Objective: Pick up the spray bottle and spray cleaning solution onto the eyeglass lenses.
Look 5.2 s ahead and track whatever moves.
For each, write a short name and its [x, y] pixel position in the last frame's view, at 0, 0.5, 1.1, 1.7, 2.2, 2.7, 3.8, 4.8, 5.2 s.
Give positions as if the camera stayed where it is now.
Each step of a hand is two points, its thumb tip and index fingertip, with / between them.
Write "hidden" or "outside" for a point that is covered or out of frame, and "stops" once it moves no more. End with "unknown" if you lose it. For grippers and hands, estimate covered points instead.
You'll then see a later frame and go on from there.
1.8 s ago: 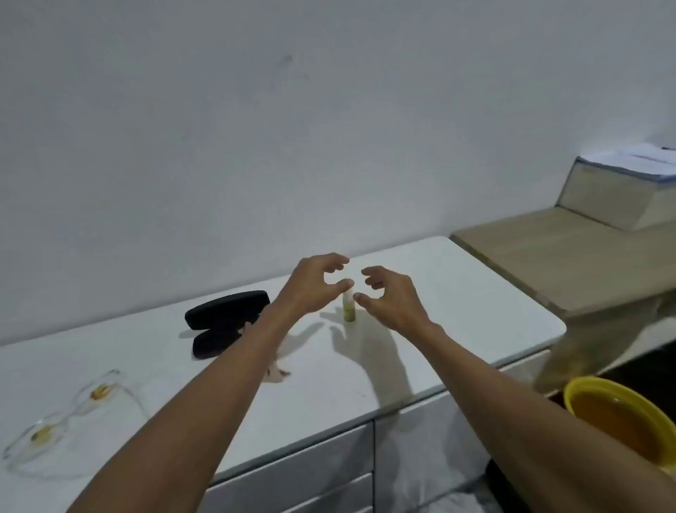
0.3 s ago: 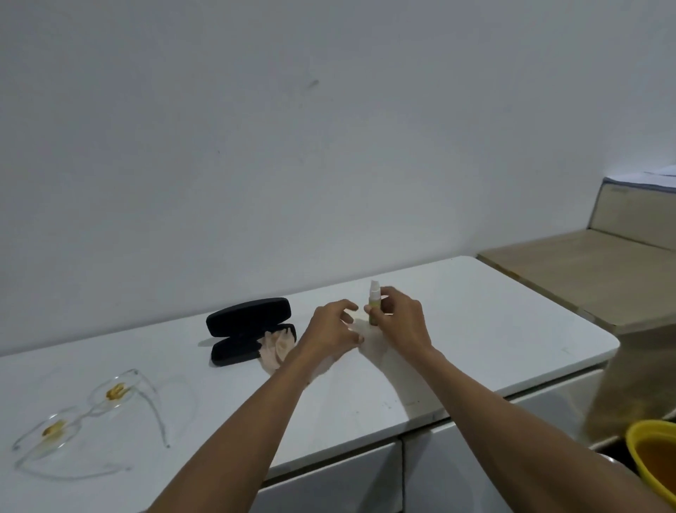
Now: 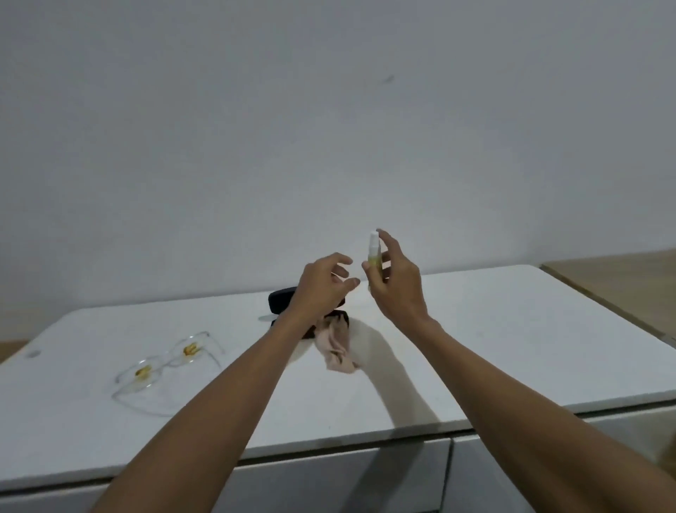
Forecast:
small spray bottle with green label: [374, 254] [217, 292] [194, 300] [261, 298] [211, 317] [202, 317] [204, 312] [161, 327] [193, 305]
clear-framed eyeglasses: [167, 364] [167, 364] [164, 361] [157, 342] [158, 318] [165, 310] [168, 309] [171, 302] [156, 303]
left hand: [358, 281]/[351, 266] [136, 336]/[162, 322] [120, 392]/[123, 373] [114, 361]/[108, 357] [107, 340]/[102, 334] [112, 327]/[108, 323] [115, 329]/[110, 326] [119, 323]/[114, 319] [103, 322]/[97, 319]
right hand: [367, 262]/[377, 232] [216, 299]/[210, 264] [191, 308]/[186, 272] [255, 300]/[253, 270] [205, 320]/[197, 292] [196, 312]/[188, 291] [203, 310]/[194, 288] [155, 321]/[143, 299] [191, 302]/[187, 283]

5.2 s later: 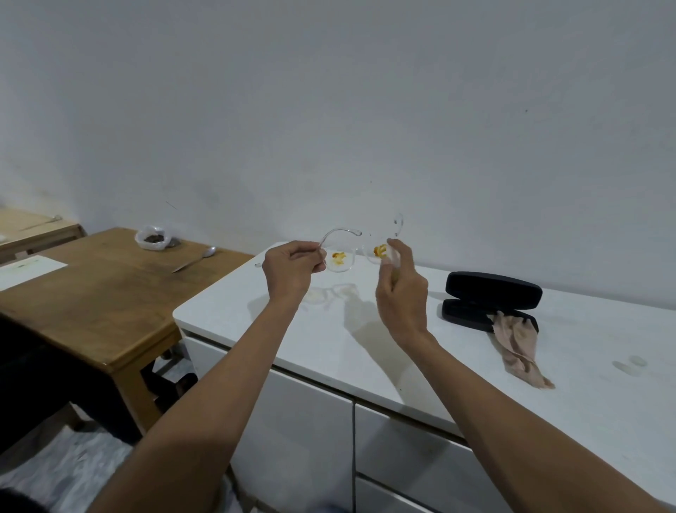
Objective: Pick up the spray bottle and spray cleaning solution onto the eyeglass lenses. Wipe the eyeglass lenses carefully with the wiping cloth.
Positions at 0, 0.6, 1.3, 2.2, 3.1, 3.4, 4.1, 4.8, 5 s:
small spray bottle with green label: [393, 262] [401, 262] [373, 269] [435, 258] outside outside stops
clear-framed eyeglasses: [359, 252] [354, 242] [365, 237] [371, 239] [455, 272] [449, 270] [441, 269] [427, 260] [428, 261]
beige wiping cloth: [518, 346] [518, 346] [518, 346] [518, 346] [518, 346] [518, 346] [512, 345] [488, 294] [468, 287]
left hand: [322, 256]/[318, 252] [317, 248]/[314, 243] [326, 244]/[321, 238] [333, 248]/[330, 242] [414, 270]/[412, 264] [408, 268]/[405, 263] [401, 269]/[398, 264] [387, 264]/[383, 260] [386, 264]/[383, 259]
right hand: [391, 259]/[390, 241] [402, 249]/[394, 235] [372, 251]/[365, 241] [429, 252]/[427, 246] outside outside [526, 364]/[502, 353] [504, 277]/[498, 284] [485, 265]/[473, 267]

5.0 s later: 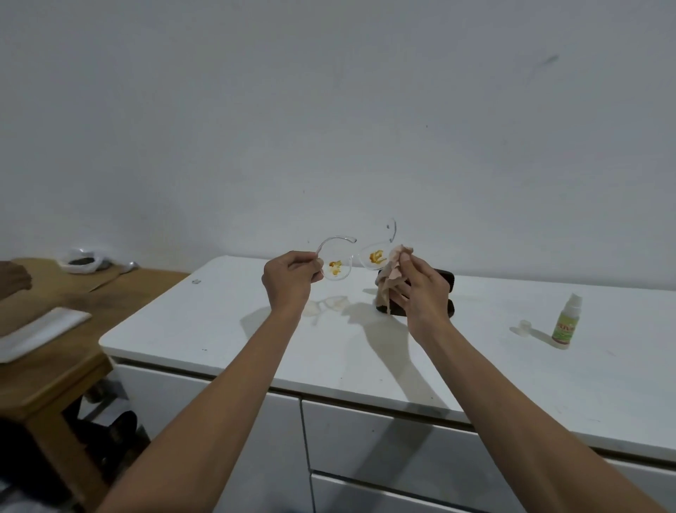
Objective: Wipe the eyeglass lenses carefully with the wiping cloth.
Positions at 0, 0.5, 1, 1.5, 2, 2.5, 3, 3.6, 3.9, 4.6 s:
beige wiping cloth: [391, 277] [373, 268] [368, 282] [383, 280] [378, 281] [375, 276] [377, 278] [371, 277] [377, 282] [367, 288]
left hand: [319, 265]/[316, 260] [324, 264]/[321, 262] [328, 268]/[325, 264] [328, 270]/[325, 265] [331, 272]/[327, 268] [326, 265]/[323, 259] [322, 269]/[327, 266] [321, 261]/[326, 257] [324, 270]/[326, 267] [310, 261]/[314, 258]
right hand: [402, 257]/[393, 259] [387, 248]/[387, 246] [378, 253]/[371, 251] [396, 253]/[406, 266] [389, 263]/[390, 268] [380, 258]/[382, 257] [384, 260]/[385, 262] [377, 261]/[377, 265] [392, 267]/[389, 271] [369, 272]/[368, 273]

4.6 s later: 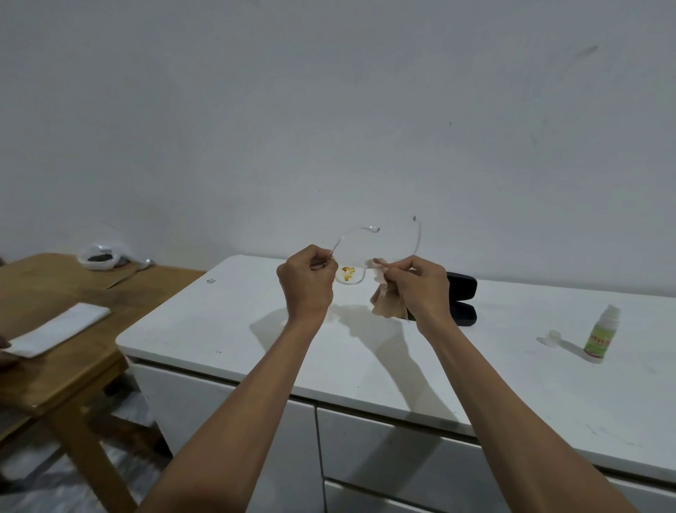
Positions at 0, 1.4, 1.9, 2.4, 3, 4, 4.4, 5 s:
clear-framed eyeglasses: [368, 268] [382, 265] [391, 257] [398, 261] [376, 271] [387, 254] [386, 248] [386, 243]
beige wiping cloth: [387, 293] [400, 277] [401, 272] [413, 256] [396, 296] [364, 284] [365, 288] [360, 264]
left hand: [328, 265]/[332, 261] [337, 266]/[340, 263] [350, 261]/[354, 261] [354, 266]/[358, 265] [335, 266]/[338, 268] [350, 264]/[352, 264] stops
right hand: [389, 277]/[388, 278] [413, 264]/[411, 264] [404, 254]/[400, 250] [421, 251]/[422, 245] [394, 277]/[389, 272] [368, 265]/[368, 262] [357, 263]/[355, 262] [370, 254]/[368, 250]

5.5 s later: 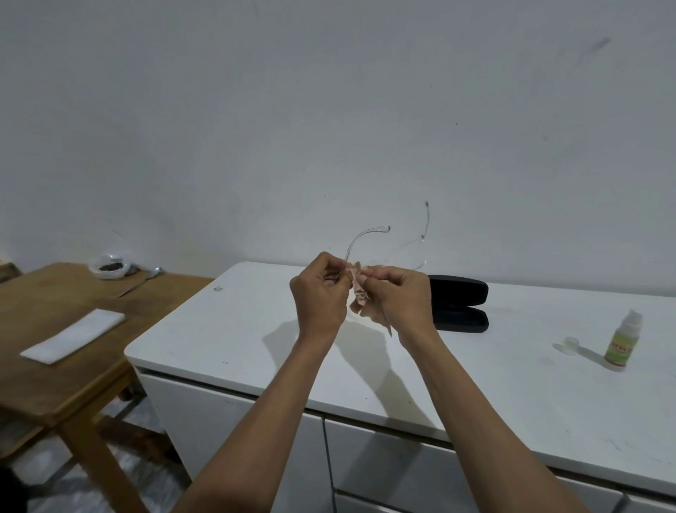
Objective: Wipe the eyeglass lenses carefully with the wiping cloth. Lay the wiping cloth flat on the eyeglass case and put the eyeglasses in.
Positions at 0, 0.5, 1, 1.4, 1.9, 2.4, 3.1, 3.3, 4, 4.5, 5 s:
clear-framed eyeglasses: [384, 259] [398, 248] [399, 254] [399, 260] [390, 263] [381, 265] [381, 254] [375, 262] [362, 268] [303, 278] [288, 305]
beige wiping cloth: [362, 293] [378, 271] [376, 299] [368, 284] [360, 297] [355, 304] [357, 296] [354, 307] [342, 296] [382, 306] [399, 299]
left hand: [347, 272]/[346, 274] [367, 272]/[365, 273] [361, 270]/[360, 276] [360, 276]/[358, 280] [350, 279]/[350, 282] [337, 284]/[339, 282] [345, 271]/[343, 276] [329, 282]/[329, 279] [317, 282]/[320, 282] [267, 292]/[268, 292] [252, 319]/[260, 311]
right hand: [361, 280]/[360, 279] [387, 263]/[387, 258] [373, 274]/[372, 278] [374, 272]/[377, 268] [364, 284]/[358, 274] [354, 285]/[347, 286] [355, 273]/[352, 271] [348, 291]/[347, 298] [348, 288]/[336, 286] [388, 291]/[379, 290] [407, 282]/[402, 281]

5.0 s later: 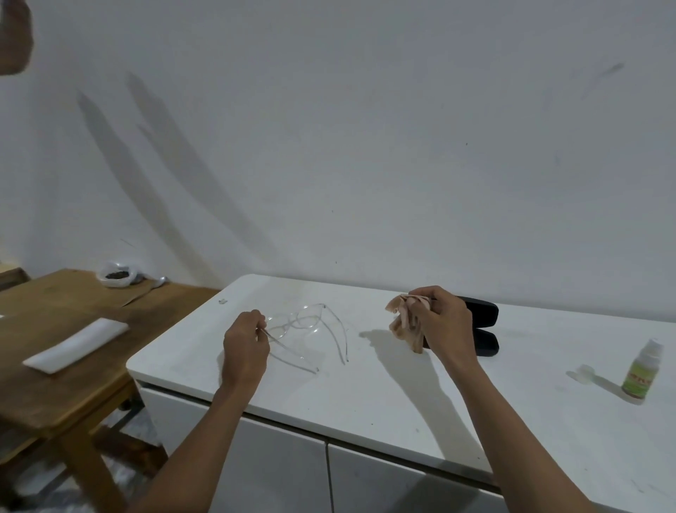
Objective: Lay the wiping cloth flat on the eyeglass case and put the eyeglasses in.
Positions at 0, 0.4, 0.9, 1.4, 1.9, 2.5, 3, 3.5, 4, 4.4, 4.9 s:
beige wiping cloth: [407, 320] [412, 312] [459, 303] [463, 298] [449, 295] [447, 320] [454, 316] [461, 314] [459, 348] [468, 398] [461, 404]
left hand: [256, 335]/[265, 327] [279, 318]/[284, 285] [442, 280]/[443, 283] [464, 259]/[457, 262] [450, 262]/[449, 271] [420, 276]/[430, 270] [423, 275]/[425, 275] [423, 277]/[425, 274] [421, 325]/[423, 327] [425, 418]/[434, 414] [430, 361]/[426, 373]
right hand: [415, 302]/[410, 302] [417, 285]/[407, 296] [463, 269]/[452, 266] [470, 279]/[469, 281] [460, 280]/[461, 278] [485, 282]/[492, 299] [481, 288]/[477, 282] [497, 286]/[505, 289] [505, 348]/[502, 346] [520, 433]/[505, 433] [512, 378]/[499, 376]

